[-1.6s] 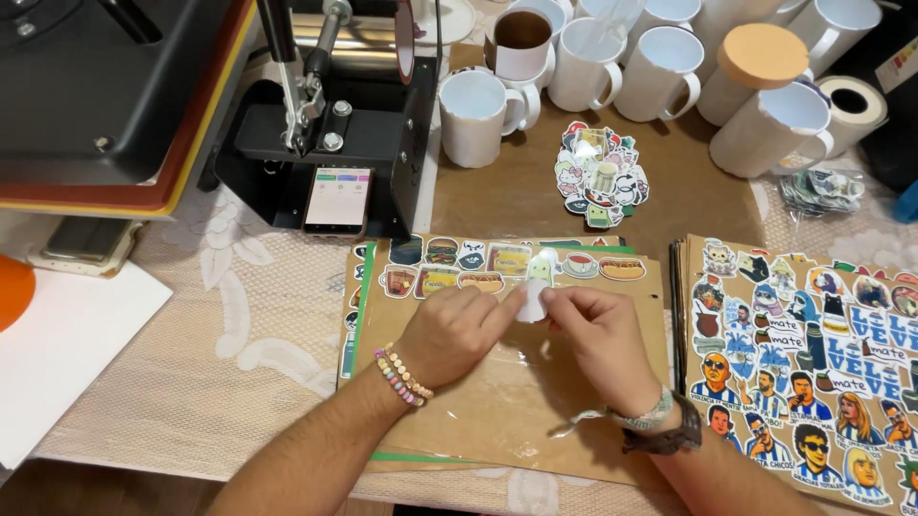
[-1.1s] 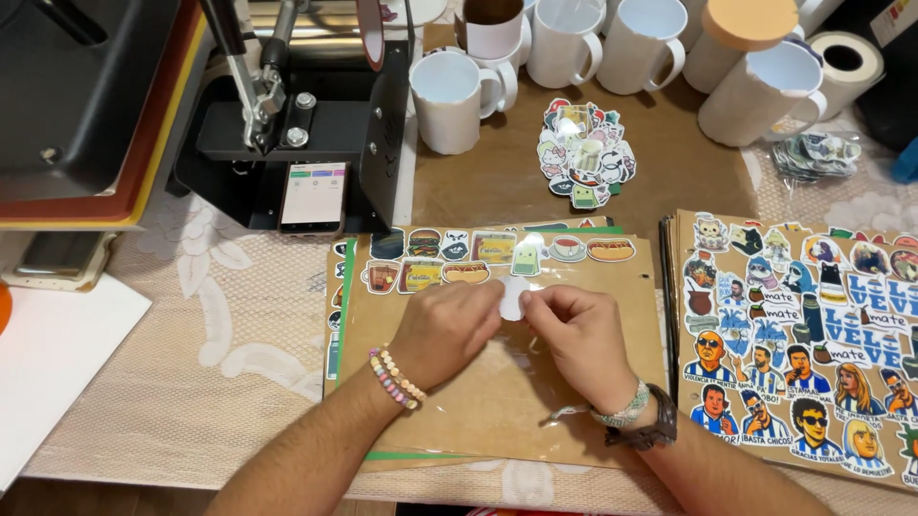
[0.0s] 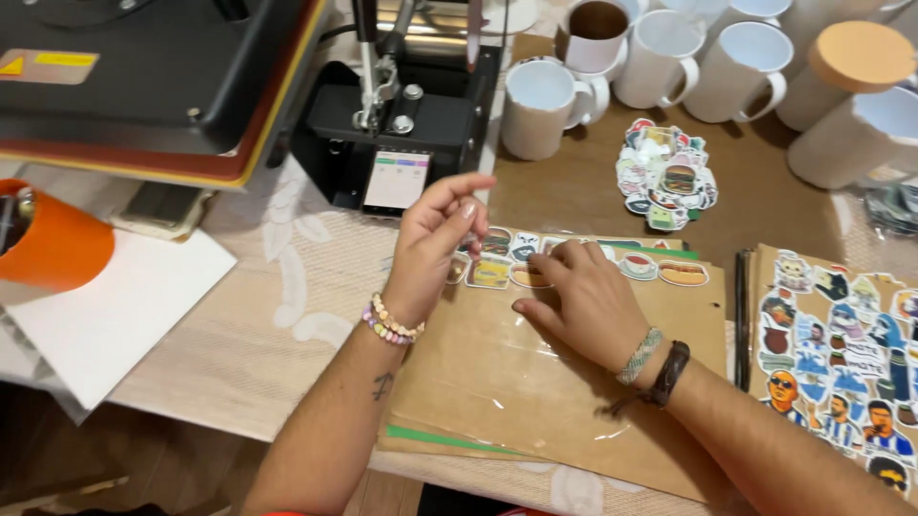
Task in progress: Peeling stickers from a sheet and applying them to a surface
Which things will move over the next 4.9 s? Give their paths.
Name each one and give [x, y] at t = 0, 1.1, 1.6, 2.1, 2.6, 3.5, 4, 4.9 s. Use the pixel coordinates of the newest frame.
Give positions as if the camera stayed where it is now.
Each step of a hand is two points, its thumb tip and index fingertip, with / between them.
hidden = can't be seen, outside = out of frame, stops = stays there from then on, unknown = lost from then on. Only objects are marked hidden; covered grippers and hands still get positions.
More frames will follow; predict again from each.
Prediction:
hot dog sticker: [529, 277] [548, 241] [585, 303] [584, 335] [581, 327] [676, 190] [683, 193] [683, 193]
left hand: [472, 205]/[487, 180] [494, 282]/[512, 238] [574, 313]/[593, 290] [580, 325]/[584, 322] [579, 329]/[573, 326] [501, 241]/[512, 211] [493, 219]/[500, 278] [449, 221]/[464, 215]
right hand: [520, 304]/[531, 261] [558, 246]/[565, 250] [593, 306]/[581, 311] [591, 310]/[580, 310] [589, 309]/[579, 318] [671, 200]/[674, 196] [590, 294]/[598, 255] [480, 284]/[494, 277]

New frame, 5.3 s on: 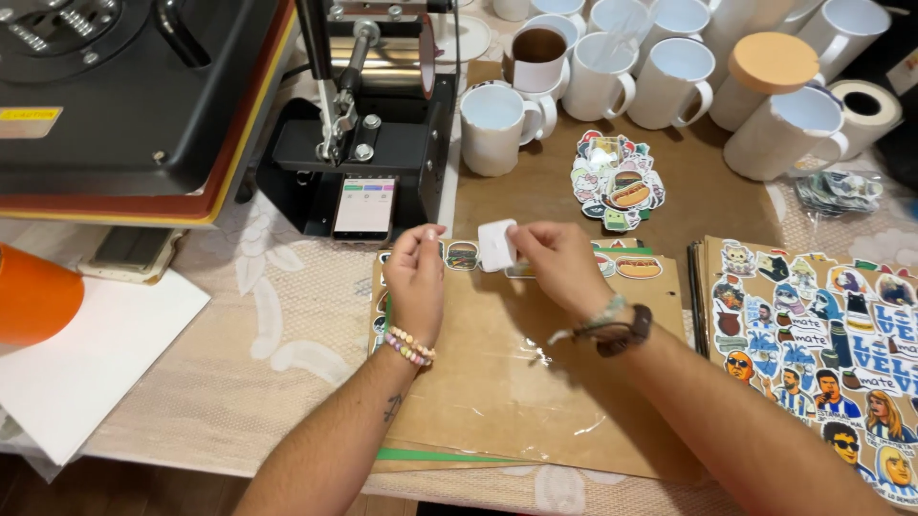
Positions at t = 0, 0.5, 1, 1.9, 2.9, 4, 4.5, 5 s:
yellow rectangular sticker: [496, 245] [542, 298] [538, 312] [541, 303] hidden [646, 188] stops
brown drink sticker: [423, 285] [423, 285] [423, 285] [423, 285] [423, 285] [423, 285] [412, 296] [444, 267]
left hand: [432, 236]/[446, 231] [534, 302]/[547, 290] [529, 306]/[533, 306] [535, 307]/[546, 296] [457, 245]/[448, 255] [432, 362]/[389, 333] [439, 373]/[389, 340] [437, 360]/[386, 339]
right hand: [512, 233]/[511, 253] [564, 288]/[549, 303] [550, 297]/[540, 301] [560, 290]/[548, 290] [645, 169]/[643, 162] [412, 310]/[424, 276] [424, 319]/[427, 309] [464, 262]/[461, 276]

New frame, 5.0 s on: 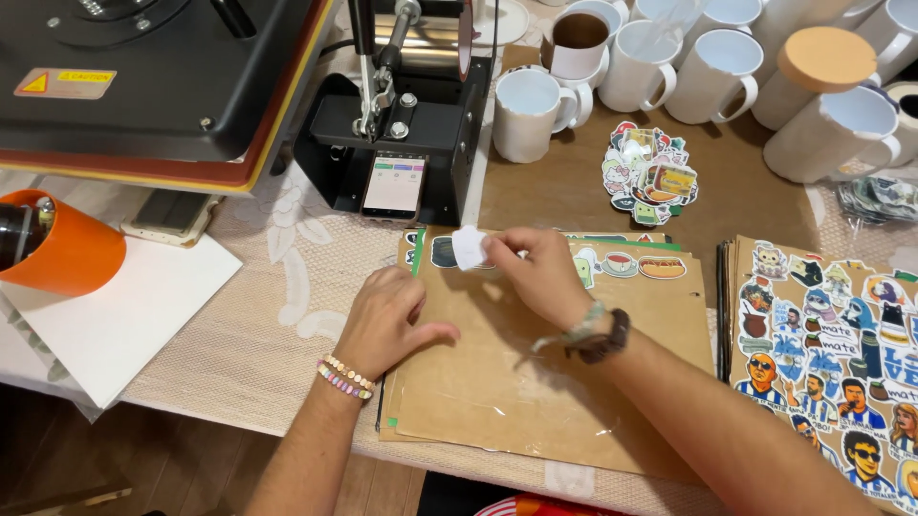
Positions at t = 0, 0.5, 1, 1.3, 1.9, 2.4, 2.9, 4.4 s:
brown drink sticker: [469, 248] [574, 309] [604, 309] [618, 301] [660, 185] stops
dark rounded sticker: [443, 252] [443, 252] [443, 252] [443, 252] [443, 252] [443, 252] [451, 220] [631, 307]
left hand: [457, 338]/[408, 315] [564, 326]/[583, 306] [603, 322]/[597, 320] [530, 282]/[547, 275] [375, 247]/[377, 275] [455, 316]/[410, 303] [454, 322]/[415, 310] [642, 301]/[633, 300]
right hand: [489, 244]/[485, 258] [592, 319]/[580, 339] [620, 322]/[608, 339] [649, 306]/[633, 314] [549, 250]/[549, 250] [440, 270]/[448, 242] [455, 222]/[468, 225] [652, 305]/[646, 320]

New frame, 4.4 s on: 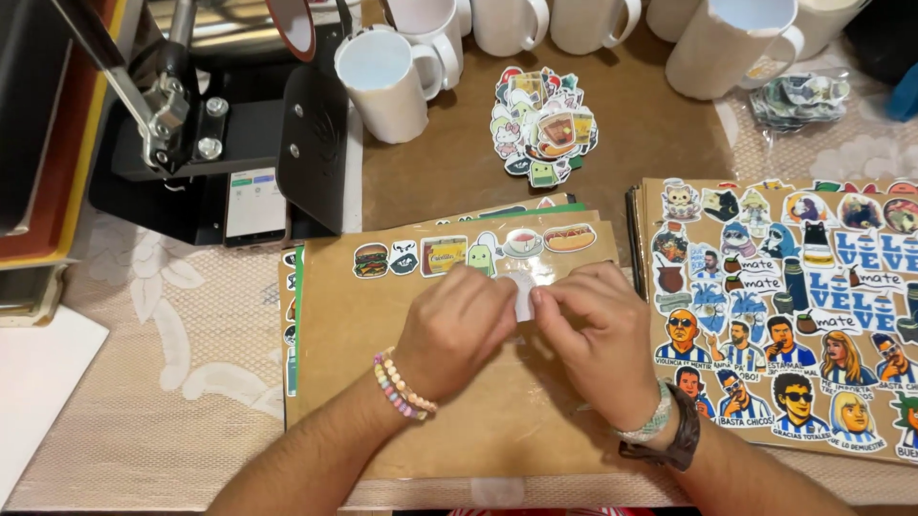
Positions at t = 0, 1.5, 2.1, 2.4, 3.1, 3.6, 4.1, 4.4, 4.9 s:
dark rounded sticker: [521, 294] [529, 137] stops
burger sticker: [370, 259] [370, 259] [350, 256] [372, 238] [448, 181] [502, 141] stops
black-and-white lips sticker: [403, 258] [403, 258] [403, 258] [403, 258] [403, 258] [403, 258] [403, 258] [397, 253] [407, 231]
left hand: [516, 295]/[510, 293] [306, 228]/[317, 287] [366, 349]/[337, 333] [373, 279]/[367, 270] [267, 233]/[300, 242] [387, 305]/[367, 249] [390, 313]/[367, 247] [390, 309]/[368, 245] [373, 276]/[371, 242]
right hand: [535, 293]/[534, 310] [372, 305]/[364, 256] [353, 253]/[371, 250] [383, 223]/[392, 243] [491, 170]/[499, 176] [400, 285]/[398, 244] [417, 206]/[427, 210] [388, 267]/[396, 257] [412, 222]/[417, 230]

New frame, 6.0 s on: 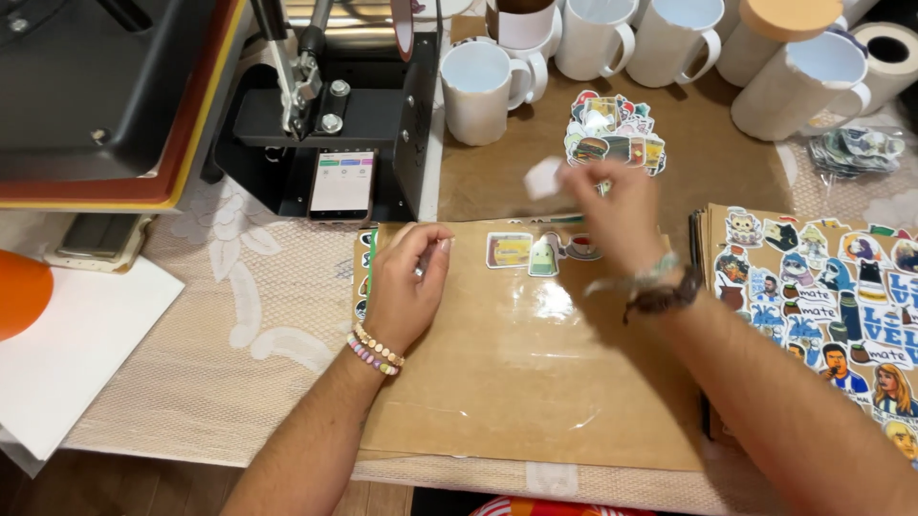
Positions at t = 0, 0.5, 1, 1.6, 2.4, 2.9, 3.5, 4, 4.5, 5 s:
black-and-white lips sticker: [544, 178] [568, 165] [596, 151] [596, 151] hidden hidden hidden hidden hidden hidden
yellow rectangular sticker: [509, 249] [509, 249] [496, 243] [532, 206] [608, 144] stops
green character sticker: [544, 257] [544, 257] [544, 257] [544, 257] [544, 257] [565, 204] [513, 269] [500, 277] stops
left hand: [444, 240]/[450, 235] [457, 245]/[463, 244] [488, 294]/[457, 292] [492, 299]/[460, 296] [503, 317]/[501, 280] [502, 323]/[502, 289] [505, 289]/[512, 260] [496, 286]/[494, 278] [492, 282]/[496, 282] [488, 279]/[494, 280]
right hand: [566, 170]/[566, 177] [541, 206]/[546, 195] [497, 258]/[507, 253] [552, 189]/[550, 206] [547, 278]/[546, 239] [579, 190]/[596, 207] [529, 265]/[523, 277] [513, 271]/[511, 284] [518, 274]/[518, 295] [521, 279]/[517, 296]

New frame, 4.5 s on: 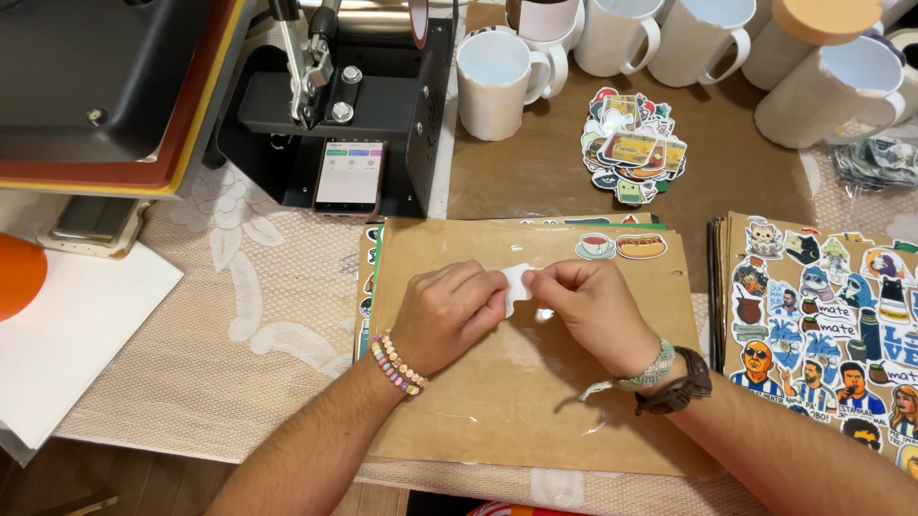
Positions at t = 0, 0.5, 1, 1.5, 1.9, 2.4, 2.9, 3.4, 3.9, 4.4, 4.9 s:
green character sticker: [515, 285] [513, 289] [518, 285] [519, 285] [577, 220] [652, 137] stops
teacup sticker: [595, 247] [595, 247] [595, 247] [595, 247] [595, 247] [595, 247] [626, 203] [555, 286] [516, 284] [515, 287] [589, 195]
left hand: [501, 287]/[505, 287] [497, 285]/[503, 286] [501, 287]/[505, 288] [483, 272]/[487, 274] [498, 277]/[463, 290] [493, 271]/[490, 288] [513, 298]/[490, 308] [520, 302]/[534, 284] [505, 293]/[511, 278] [501, 285]/[508, 284] [475, 265]/[490, 267]
right hand: [527, 280]/[526, 301] [530, 285]/[525, 302] [526, 283]/[522, 296] [542, 280]/[536, 295] [659, 131]/[670, 144] [581, 278]/[586, 241] [635, 191]/[640, 203] [564, 271]/[561, 290] [523, 270]/[522, 287] [528, 274]/[525, 292] [614, 181]/[611, 201]

